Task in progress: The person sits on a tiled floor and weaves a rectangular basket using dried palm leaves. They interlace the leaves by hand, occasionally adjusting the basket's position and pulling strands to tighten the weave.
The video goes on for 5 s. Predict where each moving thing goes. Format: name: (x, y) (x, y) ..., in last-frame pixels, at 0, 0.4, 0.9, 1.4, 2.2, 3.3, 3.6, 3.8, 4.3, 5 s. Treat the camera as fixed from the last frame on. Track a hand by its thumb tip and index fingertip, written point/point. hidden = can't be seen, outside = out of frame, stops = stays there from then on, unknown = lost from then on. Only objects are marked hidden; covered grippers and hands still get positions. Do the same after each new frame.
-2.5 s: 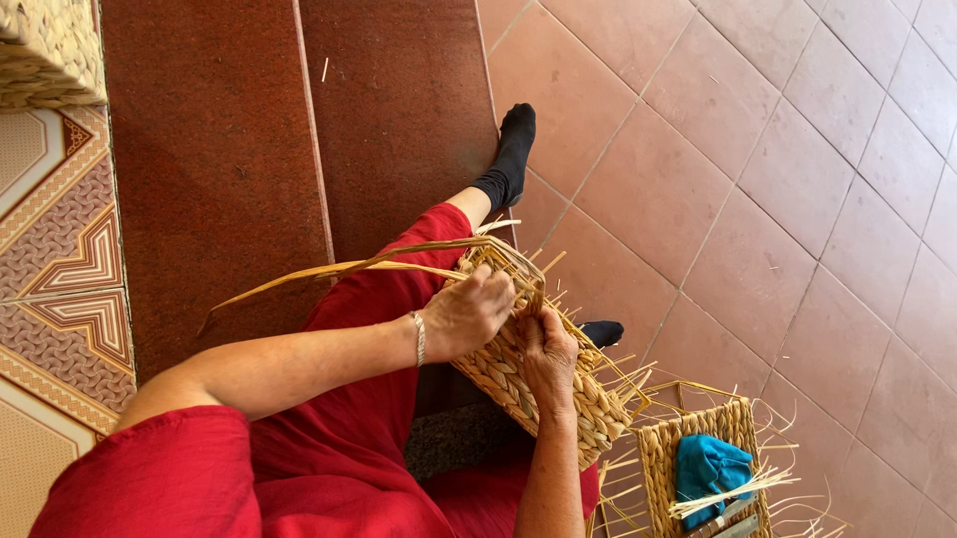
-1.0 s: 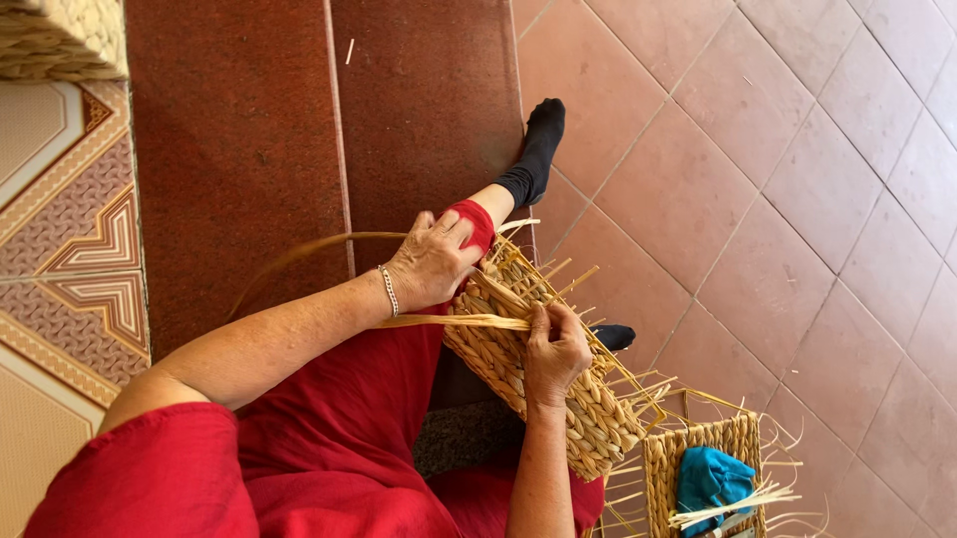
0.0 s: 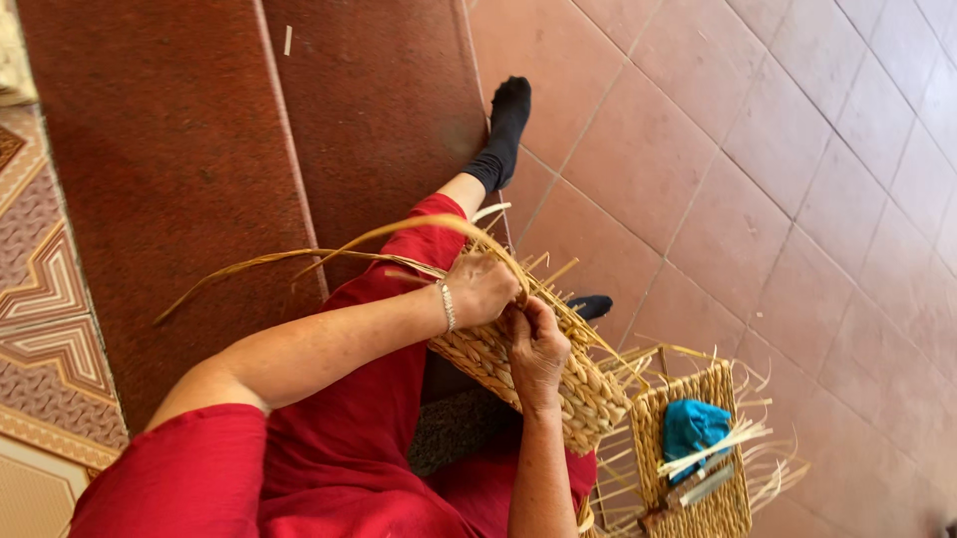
left hand: (500, 293)/(494, 291) (487, 278)/(491, 299) (460, 275)/(451, 275) (428, 331)/(417, 294) (501, 279)/(503, 276) (483, 146)/(474, 154) outside/(357, 11) (379, 97)/(399, 48) (444, 282)/(433, 278) (447, 311)/(446, 294)
right hand: (515, 310)/(519, 297) (512, 300)/(513, 292) (507, 292)/(509, 293) (499, 279)/(499, 275) (505, 297)/(503, 288) (488, 290)/(488, 284) (490, 289)/(489, 284) (493, 283)/(491, 281) (498, 279)/(500, 274) (482, 278)/(488, 272)

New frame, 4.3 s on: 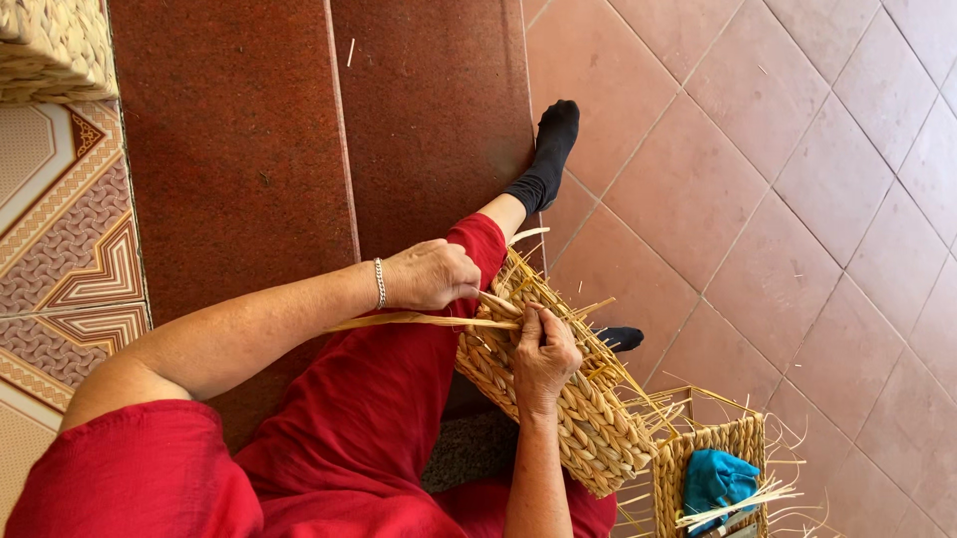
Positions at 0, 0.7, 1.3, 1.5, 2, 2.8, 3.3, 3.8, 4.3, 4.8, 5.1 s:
partly woven rectangular basket: (550, 381) (552, 381) (554, 383) (555, 382) (555, 383) (535, 363) (528, 350) (527, 352) (563, 386) (556, 379) (555, 382)
long dried palm leaf strand: hidden hidden hidden hidden hidden hidden outside (626, 477) (501, 370) (388, 216) (402, 295)
left hand: (476, 302)/(465, 295) (477, 333)/(479, 316) (528, 303)/(532, 293) (522, 281)/(537, 278) (524, 279)/(532, 264) (468, 242)/(474, 238) (404, 170)/(411, 149) (344, 111)/(388, 154) (503, 304)/(515, 291) (418, 39)/(404, 40) (512, 246)/(504, 242)
right hand: (531, 305)/(534, 300) (515, 302)/(521, 297) (525, 300)/(539, 289) (528, 299)/(536, 285) (511, 311)/(519, 295) (655, 510)/(655, 507) (596, 483)/(602, 483) (636, 465)/(628, 458) (509, 344)/(501, 336) (524, 303)/(529, 290) (520, 300)/(532, 290)

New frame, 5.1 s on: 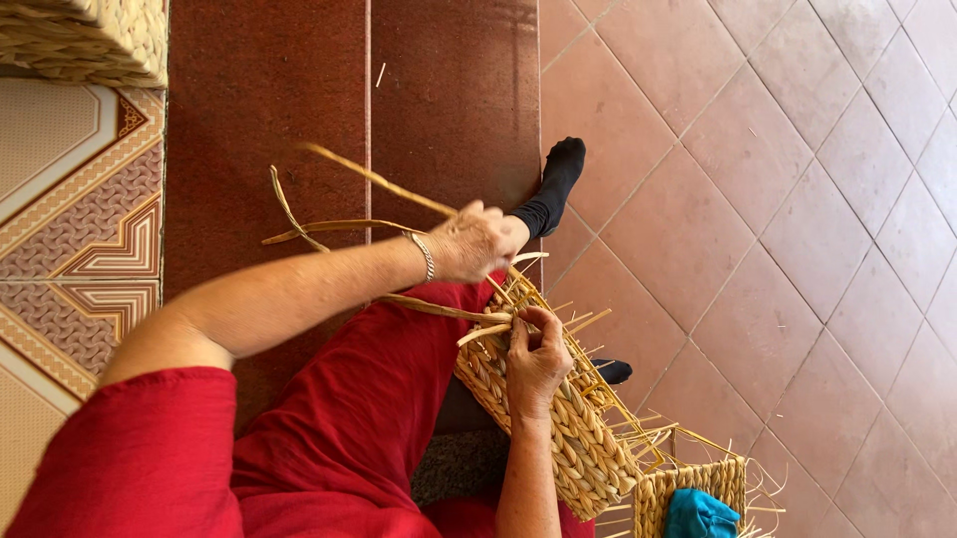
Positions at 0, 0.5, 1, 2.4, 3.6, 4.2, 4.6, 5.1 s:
partly woven rectangular basket: (546, 400) (546, 402) (545, 400) (566, 359) (518, 409) (510, 397) (518, 413) (510, 410)
long dried palm leaf strand: (404, 302) (426, 312) hidden hidden hidden hidden hidden hidden
left hand: (514, 264)/(507, 260) (523, 309)/(522, 307) (517, 323)/(512, 310) (503, 312)/(499, 265) (568, 488)/(563, 467) (622, 460)/(630, 442) (563, 537)/(579, 523) (550, 459)/(569, 446)
right hand: (517, 317)/(530, 308) (532, 305)/(543, 307) (522, 311)/(533, 313) (665, 390)/(690, 411) (601, 470)/(610, 458) (606, 474)/(606, 459) (593, 467)/(600, 459) (598, 468)/(612, 463)

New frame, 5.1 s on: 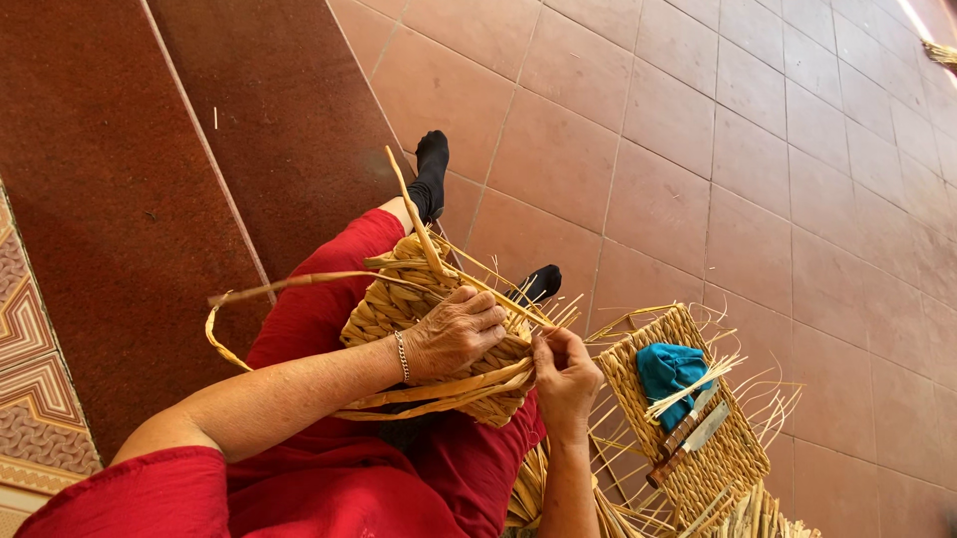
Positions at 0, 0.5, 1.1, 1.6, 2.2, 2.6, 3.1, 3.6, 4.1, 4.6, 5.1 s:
partly woven rectangular basket: (446, 329) (446, 330) (443, 331) (443, 322) (445, 325) (431, 335) (435, 347) (444, 345) (436, 338) (432, 341) (438, 330)
left hand: (491, 346)/(502, 329) (442, 381)/(446, 362) (330, 266)/(327, 261) (510, 366)/(527, 344) (490, 370)/(516, 353) (494, 325)/(515, 329) (485, 292)/(489, 279) (439, 213)/(441, 204) (498, 311)/(489, 305) (466, 310)/(462, 307) (451, 314)/(452, 304)
right hand: (537, 337)/(547, 328) (534, 338)/(532, 323) (510, 369)/(514, 363) (501, 382)/(512, 368) (489, 378)/(507, 366) (488, 381)/(502, 375) (519, 382)/(534, 378) (522, 343)/(536, 329) (527, 351)/(533, 329) (526, 353)/(536, 359) (521, 376)/(505, 335)

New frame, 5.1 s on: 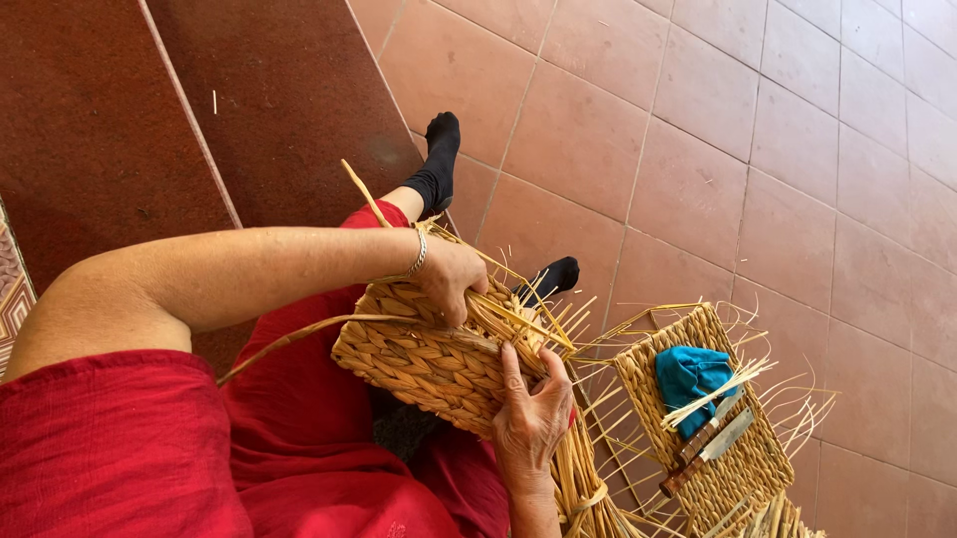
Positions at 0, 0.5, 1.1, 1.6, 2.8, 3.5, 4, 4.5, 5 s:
left hand: (454, 319)/(458, 307) (481, 323)/(472, 314) (463, 450)/(483, 426) (461, 506)/(491, 460) (492, 310)/(505, 294) (499, 330)/(520, 329) (527, 338)/(551, 315) (537, 328)/(561, 301) (428, 354)/(454, 331)
right hand: (527, 387)/(510, 346) (519, 381)/(504, 347) (533, 390)/(506, 387) (570, 389)/(570, 383) (566, 401)/(562, 405) (575, 386)/(578, 375) (538, 353)/(542, 335) (531, 357)/(534, 348) (536, 360)/(534, 351)

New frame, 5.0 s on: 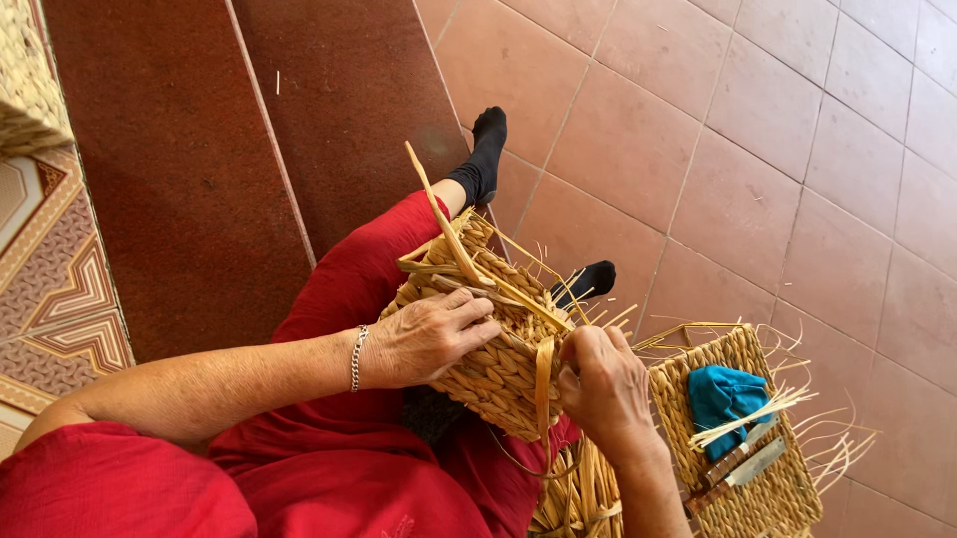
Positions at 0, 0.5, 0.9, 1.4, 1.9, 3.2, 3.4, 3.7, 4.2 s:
left hand: (466, 346)/(494, 327) (454, 344)/(478, 329) (463, 335)/(477, 324) (521, 437)/(557, 405) (499, 351)/(526, 335) (467, 355)/(496, 335) (446, 333)/(471, 311) (472, 328)/(503, 305) (460, 339)/(490, 312)
right hand: (571, 364)/(571, 355) (573, 412)/(598, 420) (679, 476)/(673, 481) (563, 385)/(589, 375) (554, 393)/(534, 352) (529, 380)/(518, 346) (530, 381)/(520, 346) (521, 380)/(515, 347) (498, 372)/(491, 326)

